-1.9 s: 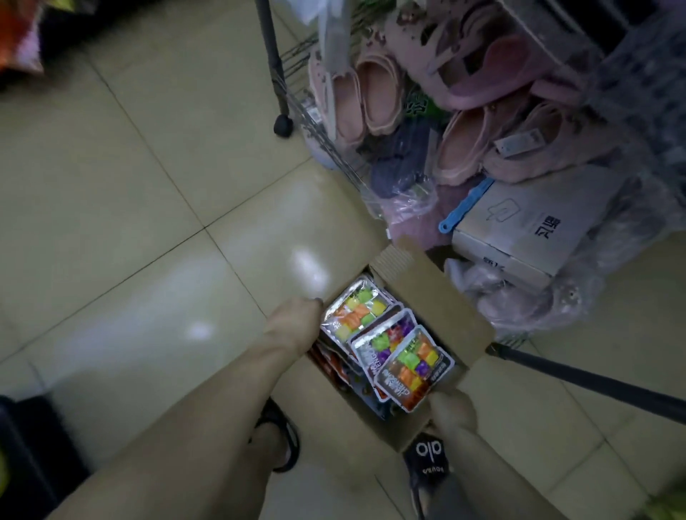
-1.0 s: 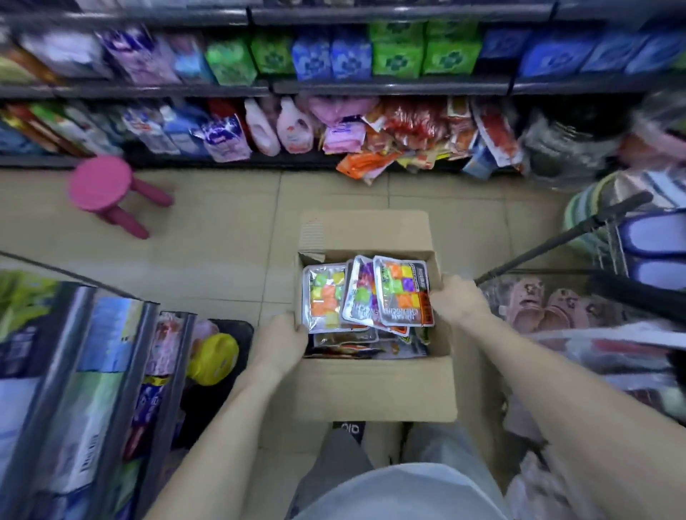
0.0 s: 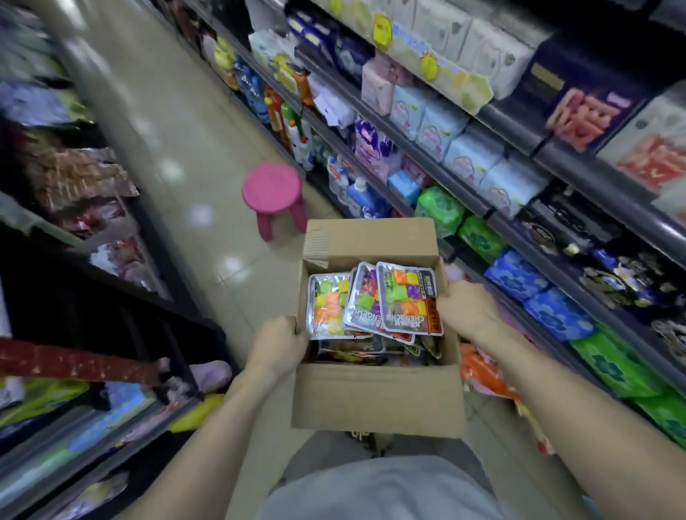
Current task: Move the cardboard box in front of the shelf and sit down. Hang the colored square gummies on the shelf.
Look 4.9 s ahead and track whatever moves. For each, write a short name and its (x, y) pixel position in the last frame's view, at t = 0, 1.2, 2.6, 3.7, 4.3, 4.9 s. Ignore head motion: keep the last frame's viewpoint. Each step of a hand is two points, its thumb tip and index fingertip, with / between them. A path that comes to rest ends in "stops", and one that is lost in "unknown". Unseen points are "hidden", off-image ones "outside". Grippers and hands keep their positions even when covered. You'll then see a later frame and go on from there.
open cardboard box: (375, 322) (162, 134) (105, 135) (185, 199) stops
square gummy packet, multicolored: (408, 299) (408, 299) (408, 299) (408, 299) (175, 196) (182, 193)
square gummy packet, purple and yellow: (366, 298) (366, 298) (366, 298) (366, 298) (173, 202) (175, 201)
left hand: (299, 331)/(296, 344) (121, 172)/(129, 179) (101, 166)/(112, 169) (193, 221)/(199, 222) (182, 197)/(180, 207) (176, 195)/(175, 204)
right hand: (445, 297)/(444, 300) (187, 98)/(193, 107) (102, 111)/(108, 116) (170, 185)/(172, 185) (178, 196)/(163, 200) (180, 197)/(173, 201)

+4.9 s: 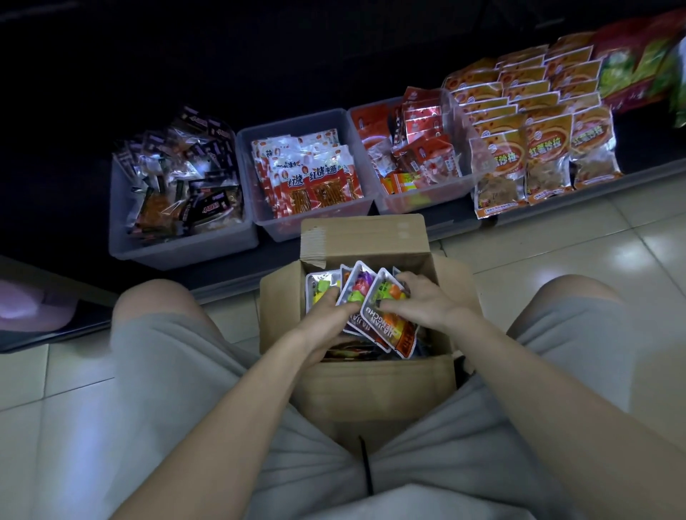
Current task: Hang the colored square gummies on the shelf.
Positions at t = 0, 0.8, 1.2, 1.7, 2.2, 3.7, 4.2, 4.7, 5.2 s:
square gummy packet, orange and green: (322, 292) (322, 292) (322, 292) (351, 294) (368, 286) (349, 168) (336, 165) (325, 155) (302, 136)
square gummy packet, multicolored: (392, 311) (354, 291) (296, 276) (285, 293) (284, 285) (261, 202) (230, 193) (223, 186) (196, 178)
square gummy packet, purple and yellow: (360, 294) (332, 247) (268, 236) (254, 255) (251, 241) (186, 131) (131, 99) (88, 84) (37, 68)
left hand: (368, 301)/(361, 290) (358, 293)/(353, 273) (293, 282)/(291, 264) (279, 297)/(274, 281) (272, 289)/(274, 267) (219, 202)/(239, 181) (186, 176)/(180, 157) (156, 149)/outside (120, 155)/(14, 85)
right hand: (375, 306)/(386, 285) (348, 260)/(354, 263) (367, 295)/(378, 276) (338, 307)/(353, 294) (361, 302)/(354, 291) (346, 142)/(343, 139) (298, 118)/(299, 118) (215, 162)/(254, 118) (175, 140)/(208, 97)

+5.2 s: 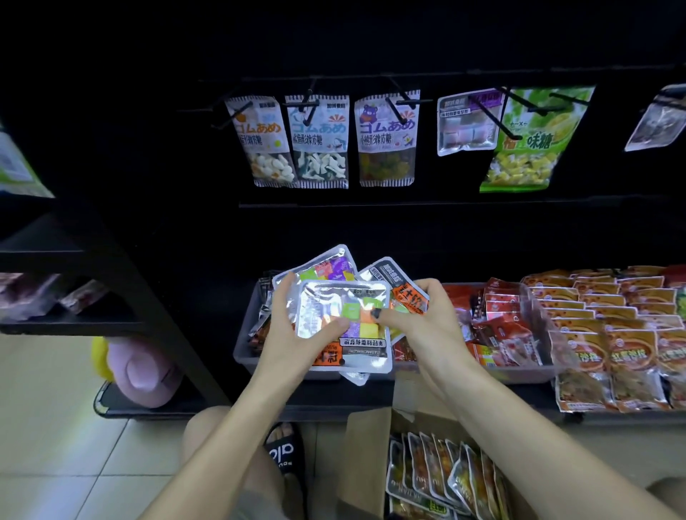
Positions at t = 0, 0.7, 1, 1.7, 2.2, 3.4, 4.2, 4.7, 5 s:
square gummy packet, orange and green: (396, 294) (364, 269) (351, 264) (337, 236) (320, 191) outside outside outside outside
square gummy packet, multicolored: (344, 326) (307, 302) (296, 296) (277, 278) (245, 255) (137, 84) (168, 93) (180, 84) (178, 80)
square gummy packet, purple and yellow: (320, 270) (275, 250) (258, 240) (237, 208) (199, 181) outside outside outside outside
left hand: (348, 324)/(297, 271) (315, 298)/(236, 255) (299, 296)/(263, 263) (288, 264)/(236, 228) (254, 237)/(190, 202) (143, 61)/outside (168, 69)/(99, 21) (179, 64)/(116, 19) (171, 48)/(109, 15)
right hand: (372, 317)/(395, 295) (356, 285)/(364, 273) (347, 281)/(353, 268) (338, 252)/(337, 241) (322, 212)/(332, 184) outside outside outside outside/(243, 12)

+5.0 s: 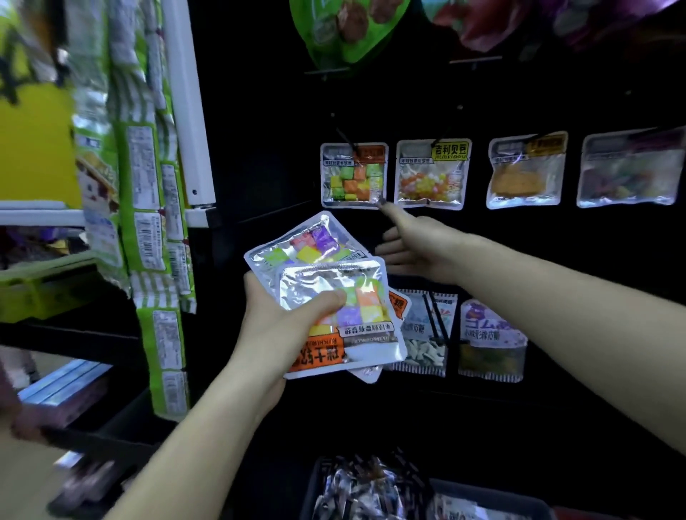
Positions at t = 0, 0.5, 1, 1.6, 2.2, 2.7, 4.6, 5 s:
square gummy packet, multicolored: (341, 317) (348, 322) (400, 284) (433, 305) (431, 306) (382, 285) (349, 172) (355, 170)
square gummy packet, purple and yellow: (305, 249) (307, 246) (291, 269) (326, 287) (333, 304) (291, 287) (318, 275) (325, 269)
square gummy packet, red and orange: hidden hidden (323, 335) (359, 367) (383, 381) (351, 358) (345, 325) (350, 321)
left hand: (343, 294)/(296, 263) (350, 290)/(292, 265) (316, 270)/(292, 274) (367, 300)/(325, 285) (371, 317)/(335, 298) (332, 299)/(298, 292) (326, 286)/(295, 273) (332, 281)/(299, 268)
right hand: (376, 200)/(381, 237) (358, 330)/(383, 311) (415, 287)/(408, 283) (422, 279)/(434, 253) (406, 276)/(398, 251) (387, 294)/(397, 284) (345, 188)/(358, 180) (349, 194)/(367, 205)

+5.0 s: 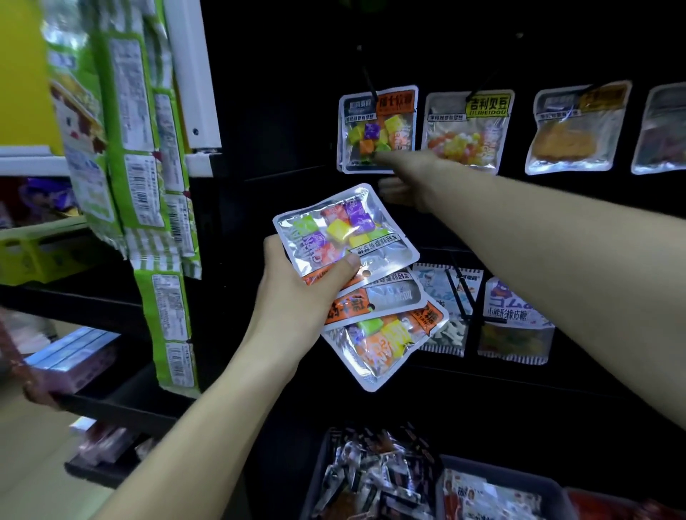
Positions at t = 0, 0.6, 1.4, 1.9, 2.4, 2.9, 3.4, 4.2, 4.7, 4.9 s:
square gummy packet, multicolored: (377, 130) (392, 120) (392, 120) (392, 120) (392, 120) (392, 120) (392, 120) hidden hidden hidden
square gummy packet, purple and yellow: (345, 238) (349, 236) (437, 189) (442, 241) (448, 311) (405, 283) (402, 200) (358, 120) (373, 132) (377, 131)
square gummy packet, red and orange: (372, 297) (392, 304) (397, 306) (375, 301) (348, 296) (300, 279) (336, 295) (347, 272) (341, 261) (340, 260)
left hand: (353, 251)/(316, 236) (368, 245)/(327, 235) (398, 280)/(350, 259) unknown
right hand: (370, 157)/(389, 171) (369, 247)/(366, 244) (462, 215)/(454, 187) unknown

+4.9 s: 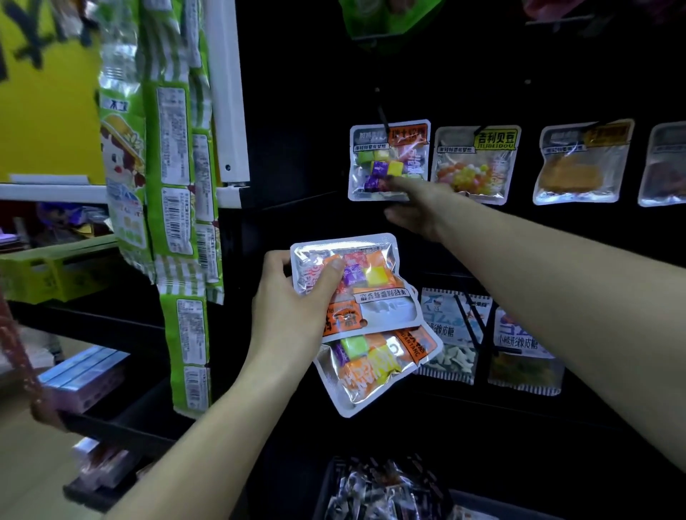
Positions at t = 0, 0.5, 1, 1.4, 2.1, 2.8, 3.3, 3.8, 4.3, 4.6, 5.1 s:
square gummy packet, red and orange: (355, 286) (367, 295) (409, 272) (427, 304) (442, 347) (435, 249) (373, 143) (379, 156) (387, 159) (398, 157) (398, 157)
square gummy packet, purple, green and orange: hidden hidden (406, 362) (360, 354) (357, 338) (345, 318) (352, 305) (362, 308) (367, 302) (362, 290) (384, 263)
square gummy packet, silver-edged: hidden hidden hidden (314, 277) (323, 274) (282, 264) (286, 256) (300, 257) (307, 252) (301, 246) (301, 250)
left hand: (336, 254)/(313, 259) (348, 259)/(322, 263) (398, 310)/(376, 301) (348, 289)/(334, 292) (352, 279)/(346, 280) (327, 263)/(310, 265) (322, 253)/(310, 259) (334, 259)/(324, 263) (340, 255)/(330, 257) (331, 242)/(328, 254) (352, 235)/(335, 251)
right hand: (382, 181)/(397, 193) (376, 270)/(409, 290) (424, 274)/(438, 258) (438, 314)/(452, 285) (425, 327)/(463, 341) (442, 257)/(438, 245) (374, 151)/(387, 143) (380, 162)/(392, 161) (385, 172)/(400, 187) (402, 205)/(400, 255) (408, 279)/(401, 262)

